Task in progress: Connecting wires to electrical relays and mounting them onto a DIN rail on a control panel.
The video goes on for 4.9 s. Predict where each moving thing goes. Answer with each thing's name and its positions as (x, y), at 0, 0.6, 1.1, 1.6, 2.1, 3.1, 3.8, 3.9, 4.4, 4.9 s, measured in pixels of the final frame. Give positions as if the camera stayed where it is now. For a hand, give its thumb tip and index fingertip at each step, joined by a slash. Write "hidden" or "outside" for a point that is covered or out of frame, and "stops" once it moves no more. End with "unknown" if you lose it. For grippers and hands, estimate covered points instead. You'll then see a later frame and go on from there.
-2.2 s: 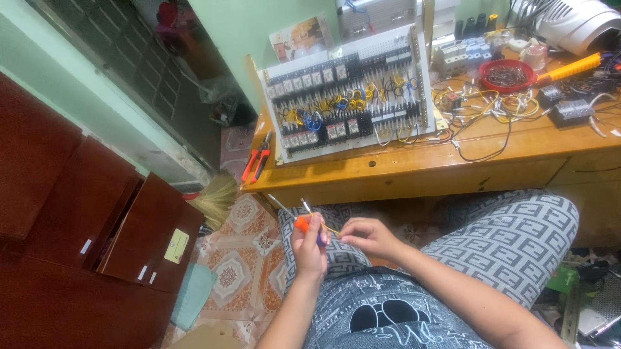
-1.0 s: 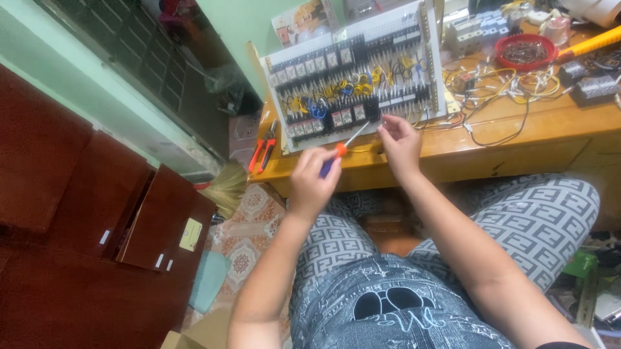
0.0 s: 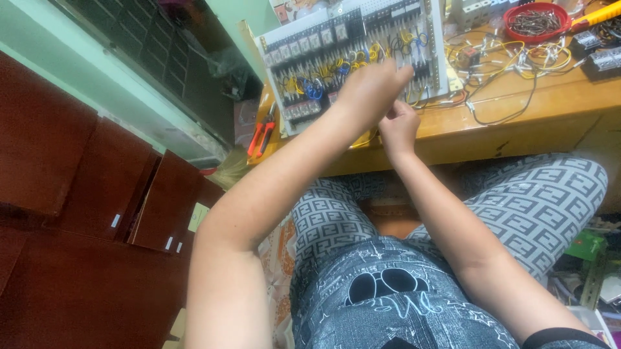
left hand: (386, 92)/(394, 84) (371, 101)/(369, 99) (374, 103)/(377, 98) (371, 100)/(370, 97) (371, 103)/(379, 100) (397, 97)/(399, 87) (391, 95)/(393, 88) (393, 98)/(390, 85) (379, 102)/(375, 101) (386, 100)/(385, 82)
right hand: (374, 106)/(377, 114) (376, 106)/(378, 106) (379, 108)/(381, 107) (377, 112)/(379, 108) (379, 112)/(379, 106) (385, 98)/(375, 112) (385, 97)/(373, 111) (385, 95)/(373, 110) (381, 96)/(370, 111) (373, 109)/(376, 109)

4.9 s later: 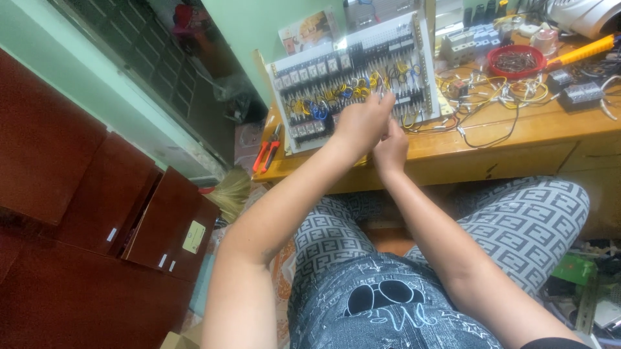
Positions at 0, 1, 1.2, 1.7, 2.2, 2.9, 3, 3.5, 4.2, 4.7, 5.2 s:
left hand: (386, 121)/(386, 105) (386, 125)/(389, 112) (386, 126)/(399, 100) (389, 122)/(400, 108) (388, 126)/(391, 89) (401, 118)/(387, 92) (388, 127)/(393, 105) (384, 125)/(385, 95) (389, 119)/(387, 91) (387, 132)/(395, 102) (394, 118)/(395, 112)
right hand: (374, 130)/(377, 130) (376, 129)/(381, 124) (375, 130)/(381, 125) (374, 128)/(380, 124) (377, 129)/(382, 132) (386, 123)/(382, 135) (392, 127)/(384, 137) (389, 129)/(381, 126) (386, 133)/(383, 131) (372, 128)/(379, 127) (370, 129)/(379, 123)

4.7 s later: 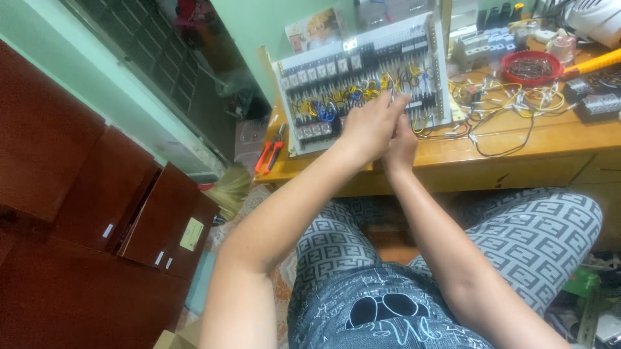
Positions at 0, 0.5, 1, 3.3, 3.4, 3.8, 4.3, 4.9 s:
orange and purple screwdriver: hidden hidden hidden hidden hidden hidden (314, 234) (341, 160)
left hand: (398, 128)/(408, 98) (406, 114)/(406, 108) (397, 127)/(396, 97) unknown
right hand: (381, 124)/(388, 123) (378, 125)/(388, 119) (379, 126)/(388, 118) (423, 140)/(421, 118) (439, 130)/(442, 111) (512, 79)/(514, 79) (499, 63)/(502, 58) (428, 135)/(432, 110)

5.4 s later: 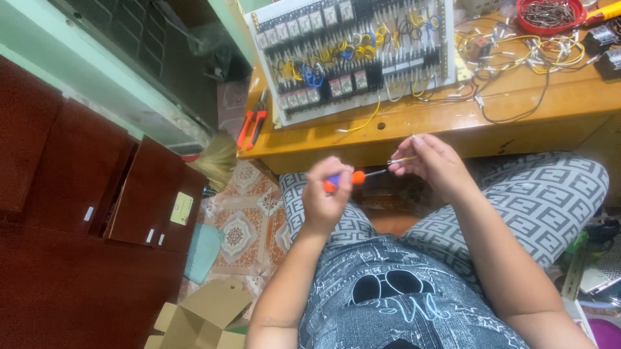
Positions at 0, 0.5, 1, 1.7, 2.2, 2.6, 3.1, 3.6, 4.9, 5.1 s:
orange and purple screwdriver: (354, 178) (351, 202) (355, 209) (360, 216) (337, 124) (358, 90) hidden hidden hidden hidden
short yellow wire with white ferrules: (407, 158) (381, 187) (382, 189) (390, 197) (378, 118) (380, 124) (379, 128) (375, 129) hidden hidden
left hand: (349, 174)/(338, 164) (377, 192)/(376, 185) (382, 199)/(382, 198) (387, 204)/(383, 204) (325, 122)/(325, 100) (359, 93)/(358, 76) (381, 89)/(391, 85) (385, 85)/(386, 69) (392, 92)/(401, 59) (388, 96)/(392, 93)
right hand: (417, 139)/(400, 147) (384, 182)/(371, 182) (381, 188)/(384, 181) (390, 194)/(396, 190) (373, 105)/(376, 103) (371, 105)/(375, 107) (377, 102)/(381, 107) (378, 102)/(385, 117) (385, 82)/(380, 106) (384, 95)/(383, 106)

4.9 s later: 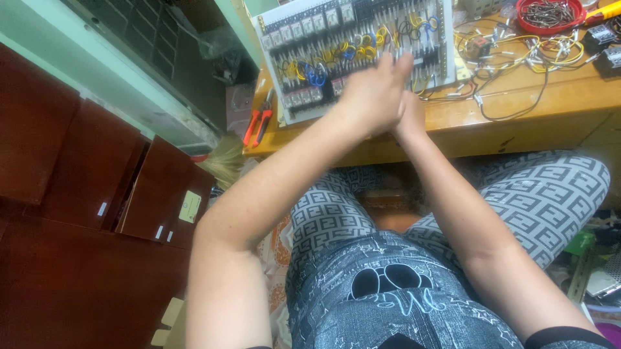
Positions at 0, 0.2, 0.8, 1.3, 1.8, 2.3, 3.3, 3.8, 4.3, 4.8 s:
left hand: (396, 94)/(405, 62) (391, 98)/(395, 95) (379, 95)/(377, 71) (386, 97)/(384, 72) (389, 80)/(386, 40) (379, 94)/(397, 73) (384, 93)/(395, 81) (365, 84)/(353, 84) (373, 105)/(376, 96) (384, 93)/(386, 95)
right hand: (389, 85)/(385, 108) (389, 97)/(388, 108) (376, 95)/(382, 110) (381, 102)/(387, 116) (378, 103)/(382, 109) (384, 100)/(382, 110) (379, 108)/(383, 110) (375, 106)/(381, 112) (375, 108)/(382, 112) (379, 114)/(385, 114)

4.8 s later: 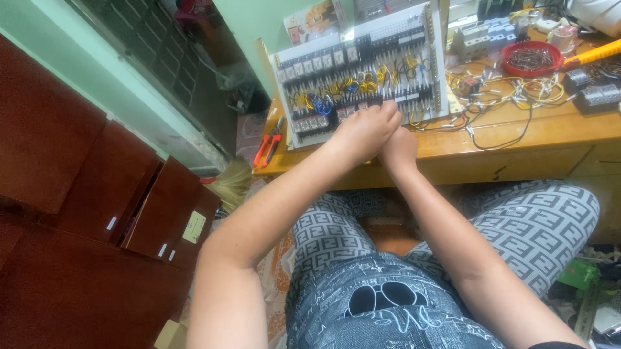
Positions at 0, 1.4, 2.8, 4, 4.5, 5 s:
short yellow wire with white ferrules: hidden hidden hidden hidden (362, 161) (380, 144)
left hand: (384, 122)/(385, 123) (387, 122)/(394, 110) (393, 120)/(386, 105) (313, 213)/(323, 218) (311, 213)/(321, 216) (313, 214)/(324, 220)
right hand: (380, 141)/(385, 142) (379, 138)/(383, 138) (379, 137)/(385, 134) (361, 150)/(367, 148) (362, 160)/(367, 157) (511, 69)/(506, 67)

